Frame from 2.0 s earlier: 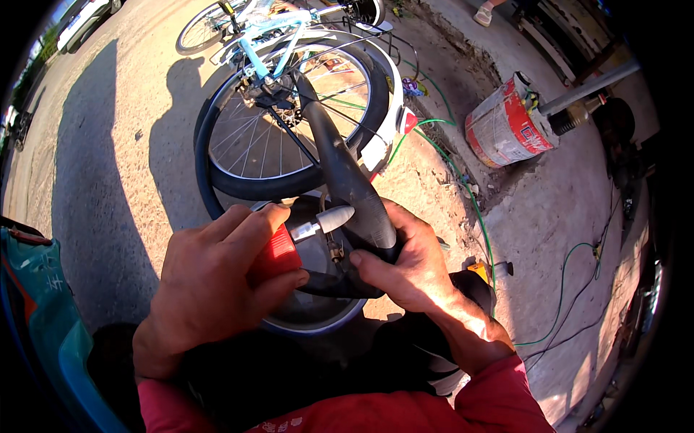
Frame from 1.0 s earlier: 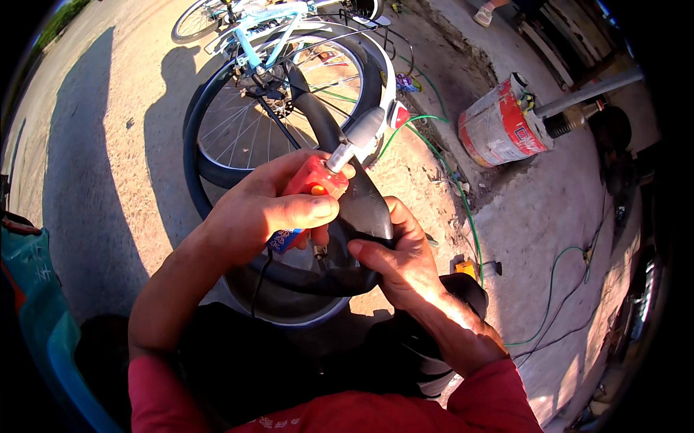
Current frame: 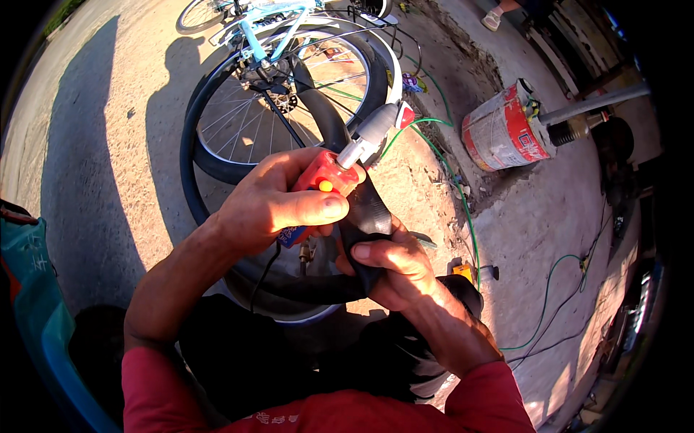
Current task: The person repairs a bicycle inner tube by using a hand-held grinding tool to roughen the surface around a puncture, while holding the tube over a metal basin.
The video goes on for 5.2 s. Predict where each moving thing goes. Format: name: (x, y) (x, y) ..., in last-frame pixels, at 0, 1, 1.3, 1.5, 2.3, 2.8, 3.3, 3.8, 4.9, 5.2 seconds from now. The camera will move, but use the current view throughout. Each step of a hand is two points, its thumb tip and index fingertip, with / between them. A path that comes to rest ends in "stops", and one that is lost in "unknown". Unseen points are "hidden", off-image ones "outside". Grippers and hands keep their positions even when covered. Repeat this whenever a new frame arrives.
red hand-held rotary grinder: (323, 182) (321, 178) (323, 187) (332, 195) (289, 247) (286, 254) (291, 266) (292, 271) (293, 266) (289, 260)
black bicycle inner tube: (365, 206) (365, 206) (366, 218) (378, 213) (385, 211) (375, 216) (372, 215) (370, 216) stops
left hand: (342, 204)/(354, 173) (338, 200)/(351, 165) (341, 213)/(352, 174) (347, 227)/(359, 177) (297, 281)/(300, 209) (296, 286)/(297, 217) (297, 293)/(300, 223) stops
right hand: (359, 250)/(338, 201) (365, 256)/(339, 208) (345, 269)/(350, 217) (366, 271)/(366, 219) (377, 269)/(374, 214) (367, 273)/(368, 219) (363, 276)/(364, 219) (364, 277)/(359, 220) (358, 281)/(354, 224) (357, 281)/(354, 224)

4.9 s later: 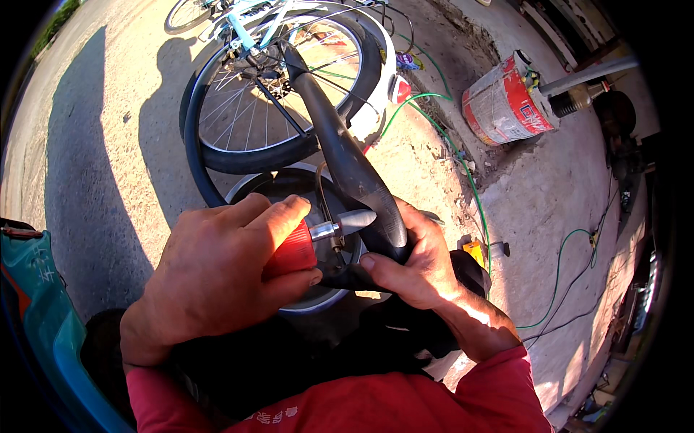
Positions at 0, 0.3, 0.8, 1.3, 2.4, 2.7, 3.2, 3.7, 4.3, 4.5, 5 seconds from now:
red hand-held rotary grinder: (292, 247) (288, 241) (280, 237) (295, 260) (289, 243) (289, 246) (293, 252) (278, 241) (291, 246) (296, 247) (271, 224)
black bicycle inner tube: (367, 189) (366, 189) (367, 186) (364, 189) (365, 190) (364, 190) (364, 191) (368, 190) (365, 193) (362, 183) (352, 187)
left hand: (300, 276)/(296, 202) (300, 276)/(296, 199) (295, 274)/(287, 192) (298, 282)/(299, 208) (298, 277)/(296, 207) (298, 275)/(294, 205) (299, 281)/(297, 211) (289, 273)/(285, 197) (301, 277)/(296, 205) (302, 276)/(301, 203) (301, 260)/(280, 184)
right hand: (363, 260)/(355, 200) (362, 260)/(355, 200) (363, 260)/(358, 199) (362, 260)/(357, 199) (361, 262)/(355, 200) (361, 262)/(356, 200) (361, 263)/(355, 201) (365, 260)/(360, 196) (361, 263)/(356, 202) (361, 257)/(356, 195) (345, 248)/(342, 200)

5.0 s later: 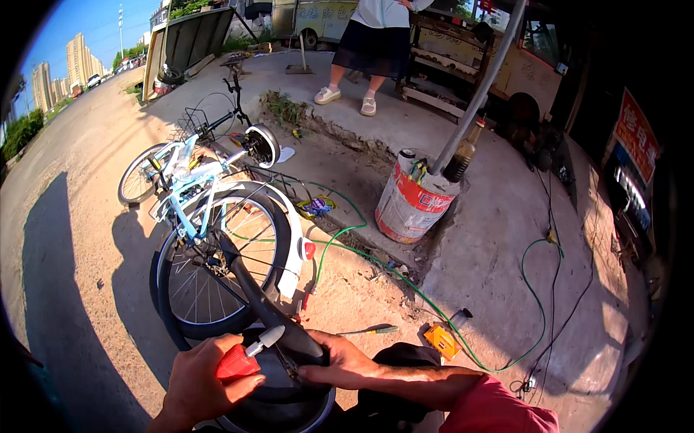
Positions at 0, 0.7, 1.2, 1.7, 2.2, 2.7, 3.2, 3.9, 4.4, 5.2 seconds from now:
red hand-held rotary grinder: (236, 363) (234, 360) (236, 359) (235, 358) (236, 359) (235, 353) (231, 367) (237, 380) (247, 382) (245, 383)
black bicycle inner tube: (287, 329) (281, 323) (280, 322) (280, 324) (281, 323) (277, 316) (280, 329) (292, 330) stops
left hand: (263, 381)/(235, 338) (261, 377)/(236, 340) (264, 377)/(238, 338) (262, 376)/(236, 337) (262, 376)/(238, 338) (261, 374)/(237, 333) (258, 383)/(234, 343) (258, 402)/(235, 357) (261, 398)/(242, 352) (257, 400)/(236, 356)

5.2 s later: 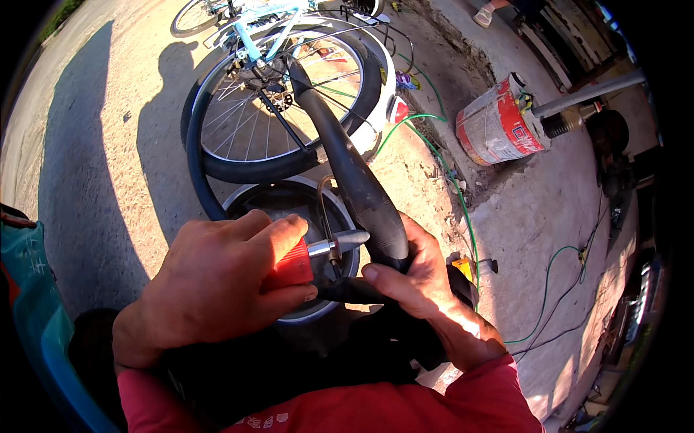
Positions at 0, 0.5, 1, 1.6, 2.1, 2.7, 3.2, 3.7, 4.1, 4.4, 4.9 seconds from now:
red hand-held rotary grinder: (288, 264) (287, 258) (287, 255) (290, 261) (294, 267) (293, 265) (297, 269) (274, 249) (284, 250) stops
left hand: (295, 291)/(290, 221) (296, 288)/(288, 217) (296, 288)/(287, 218) (298, 289)/(289, 219) (301, 297)/(297, 225) (300, 295)/(297, 226) (303, 298)/(300, 229) (292, 285)/(282, 209) (294, 287)/(288, 214) stops

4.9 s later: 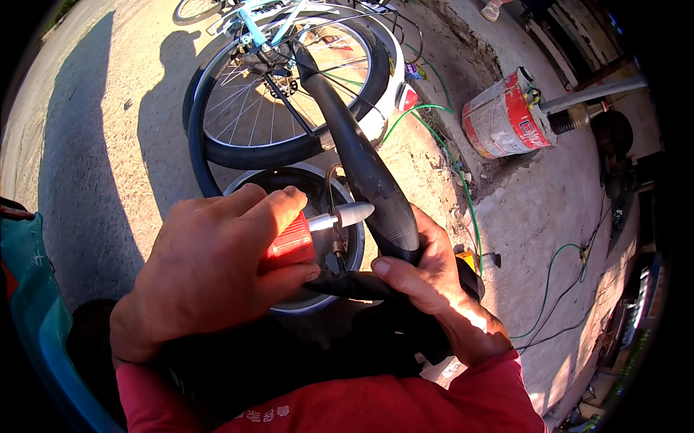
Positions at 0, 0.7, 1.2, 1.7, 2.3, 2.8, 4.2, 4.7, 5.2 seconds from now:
red hand-held rotary grinder: (288, 240) (296, 247) (298, 255) (303, 261) (281, 237) (299, 240) (284, 232) (302, 250) (301, 235)
left hand: (300, 280)/(296, 202) (301, 279)/(296, 203) (303, 284)/(298, 209) (304, 289)/(304, 216) (295, 278)/(289, 196) (309, 279)/(305, 202) (308, 265)/(297, 191) (311, 287)/(311, 209) (318, 272)/(314, 192)

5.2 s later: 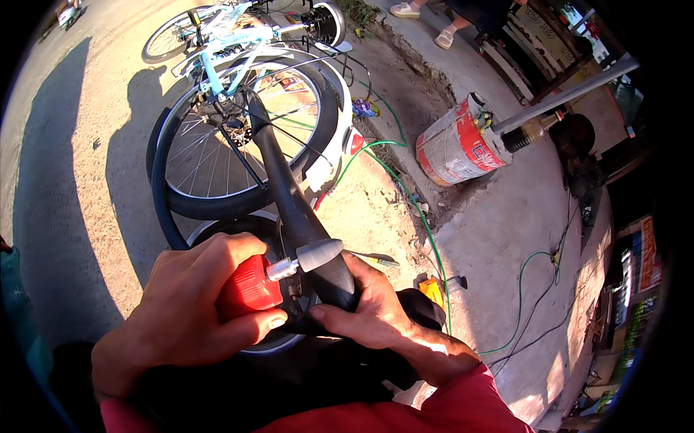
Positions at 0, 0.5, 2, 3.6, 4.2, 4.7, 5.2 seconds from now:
red hand-held rotary grinder: (248, 287) (255, 272) (189, 181) (212, 231) (202, 216) (201, 206) (192, 206)
black bicycle inner tube: (314, 244) (309, 229) (338, 226) (350, 234) stops
left hand: (268, 318)/(256, 249) (284, 306)/(265, 236) (197, 159)/(204, 157) (224, 238)/(235, 220) (214, 208)/(220, 204) (216, 202)/(212, 192) (199, 185)/(208, 189)
right hand: (313, 312)/(307, 255) (315, 306)/(313, 252) (352, 291)/(340, 257) (361, 291)/(350, 256) (359, 287)/(350, 257) (357, 288)/(347, 257) (357, 292)/(344, 257)

